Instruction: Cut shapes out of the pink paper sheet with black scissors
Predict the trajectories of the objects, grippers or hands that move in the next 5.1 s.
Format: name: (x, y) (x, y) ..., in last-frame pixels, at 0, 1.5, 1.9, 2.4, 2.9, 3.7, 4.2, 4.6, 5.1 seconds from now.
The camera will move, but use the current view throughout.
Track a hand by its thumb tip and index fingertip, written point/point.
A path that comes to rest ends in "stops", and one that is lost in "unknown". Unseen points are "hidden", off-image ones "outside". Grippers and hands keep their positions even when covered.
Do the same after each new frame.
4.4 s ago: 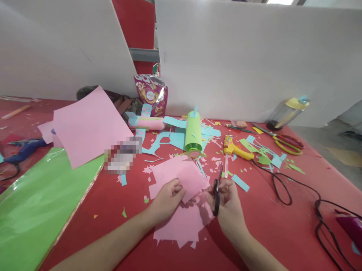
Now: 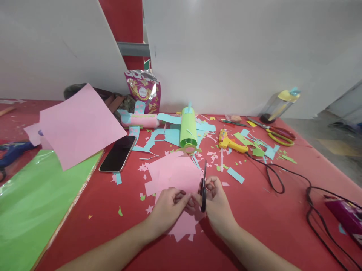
black scissors: (204, 188) (204, 187) (204, 188) (206, 190) (204, 191) (202, 192) (199, 192) (197, 194) (193, 198)
square pink paper piece: (186, 179) (186, 179) (188, 178) (180, 163) (195, 150) (192, 155) (193, 152) (194, 155) (193, 159)
left hand: (194, 193)/(195, 207) (191, 195)/(189, 198) (193, 192)/(190, 203) (183, 175)/(180, 185) (193, 167)/(187, 174) (195, 170)/(189, 179) (191, 169)/(184, 177) (188, 171)/(179, 179) (183, 175)/(171, 179)
right hand: (192, 193)/(207, 187) (193, 194)/(209, 186) (193, 193)/(208, 188) (195, 191)/(206, 189) (205, 195)/(204, 193) (203, 193)/(203, 195) (199, 198)/(201, 197) (190, 201)/(200, 197) (190, 206)/(196, 201)

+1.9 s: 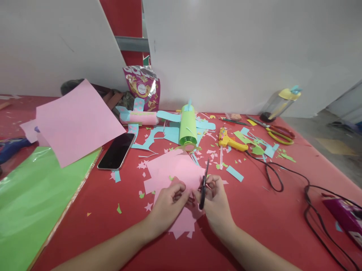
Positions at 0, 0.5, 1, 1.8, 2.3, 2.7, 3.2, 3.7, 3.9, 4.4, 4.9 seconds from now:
black scissors: (204, 186) (205, 188) (204, 189) (202, 190) (199, 190) (197, 192) (193, 196) (192, 198) (190, 199) (187, 205) (194, 194)
square pink paper piece: (187, 176) (179, 161) (194, 148) (191, 153) (193, 150) (193, 152) (192, 157) (193, 164) (192, 166) (187, 173) (182, 165)
left hand: (192, 190)/(189, 201) (182, 172)/(180, 182) (193, 164)/(187, 172) (195, 168)/(189, 177) (191, 167)/(184, 175) (188, 169)/(178, 177) (183, 173)/(171, 177) (178, 179)/(172, 185) (176, 182)/(167, 186) (167, 185)/(156, 185) (172, 187)/(162, 190)
right hand: (193, 190)/(208, 186) (195, 189)/(206, 186) (205, 193)/(203, 191) (203, 191)/(202, 193) (199, 196)/(200, 195) (189, 199)/(200, 195) (189, 204)/(196, 199) (195, 210)/(194, 202) (185, 211)/(193, 204) (181, 224)/(192, 207) (190, 203)/(197, 194)

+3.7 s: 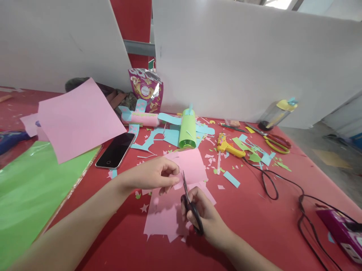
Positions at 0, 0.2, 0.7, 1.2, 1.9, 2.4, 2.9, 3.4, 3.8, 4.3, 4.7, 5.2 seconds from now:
black scissors: (188, 201) (186, 202) (183, 208) (190, 197) (205, 190) (205, 189) (210, 187) (213, 186) (196, 195) (193, 201) stops
square pink paper piece: (191, 167) (190, 169) (185, 176) (180, 167) (180, 167) (180, 167) (180, 167) (180, 167) hidden hidden hidden hidden
small pink paper cutout: hidden hidden hidden (174, 183) (191, 193) (193, 187) (195, 188) (196, 185) (182, 166) (186, 175) stops
left hand: (175, 181)/(170, 187) (174, 184)/(164, 187) (164, 187)/(153, 186) (169, 189)/(159, 191) (192, 196)/(180, 202) (188, 187)/(184, 195) (195, 188)/(184, 196) (192, 185)/(183, 192) (183, 167)/(175, 175) (181, 177)/(171, 180) (183, 178)/(172, 184) (184, 179)/(172, 185)
right hand: (191, 213)/(190, 205) (181, 214)/(189, 207) (176, 227)/(188, 210) (186, 206)/(194, 197) (191, 196)/(206, 189) (192, 196)/(205, 189) (196, 191)/(210, 187) (200, 188)/(213, 185) (192, 205)/(198, 196) (199, 217)/(193, 199) stops

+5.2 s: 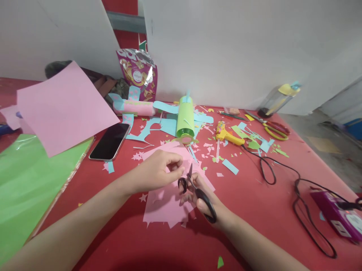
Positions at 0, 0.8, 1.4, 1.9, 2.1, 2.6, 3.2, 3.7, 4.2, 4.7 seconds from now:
right hand: (198, 202)/(191, 188) (200, 199)/(192, 188) (203, 195)/(195, 186) (201, 195)/(195, 188) (200, 196)/(195, 188) (198, 197)/(192, 190) stops

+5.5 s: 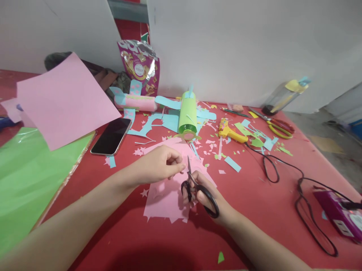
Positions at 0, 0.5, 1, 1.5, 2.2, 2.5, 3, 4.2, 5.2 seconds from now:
black scissors: (193, 184) (193, 185) (193, 184) (193, 184) (193, 185) (194, 183) (203, 176) (211, 172) (198, 176)
small pink paper cutout: (186, 164) (185, 164) (186, 164) (186, 164) (186, 164) (187, 163) (188, 159) (196, 175) (182, 154)
left hand: (184, 166)/(172, 173) (185, 166)/(172, 173) (185, 167)/(174, 174) (187, 166)/(174, 174) (186, 166)/(174, 174) (188, 165)/(177, 174) (188, 158)/(179, 168) (197, 175)/(189, 186) (184, 151)/(175, 162)
right hand: (200, 193)/(197, 189) (198, 192)/(198, 189) (199, 193)/(196, 187) (199, 193)/(196, 189) (199, 192)/(198, 189) (199, 191)/(196, 187) (202, 180)/(205, 178) (198, 177)/(213, 170) (203, 188)/(194, 173)

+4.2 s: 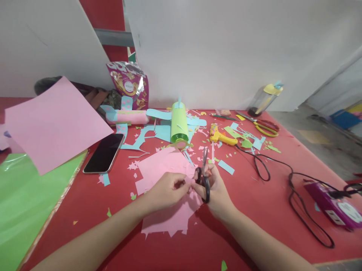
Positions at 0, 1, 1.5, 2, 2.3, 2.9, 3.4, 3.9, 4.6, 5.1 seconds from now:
black scissors: (203, 178) (190, 183) (189, 184) (189, 183) (189, 184) (189, 183) (189, 182) (188, 184) (190, 182) (190, 182)
small pink paper cutout: (190, 182) (173, 163) (176, 166) (179, 170) (179, 170) (179, 171) (180, 170) (179, 172) (184, 168) (185, 169)
left hand: (191, 182)/(184, 194) (175, 160)/(167, 172) (177, 168)/(170, 180) (180, 170)/(174, 181) (180, 171)/(170, 183) (180, 171)/(174, 183) (180, 171)/(174, 183) (181, 173)/(173, 184) (185, 171)/(182, 181) (185, 169)/(180, 182)
right hand: (191, 185)/(205, 176) (195, 195)/(187, 180) (195, 197)/(186, 181) (195, 196)/(187, 181) (198, 195)/(187, 184) (198, 187)/(189, 187) (199, 187)/(188, 187) (195, 189)/(188, 188) (196, 186)/(190, 187) (197, 186)/(191, 187)

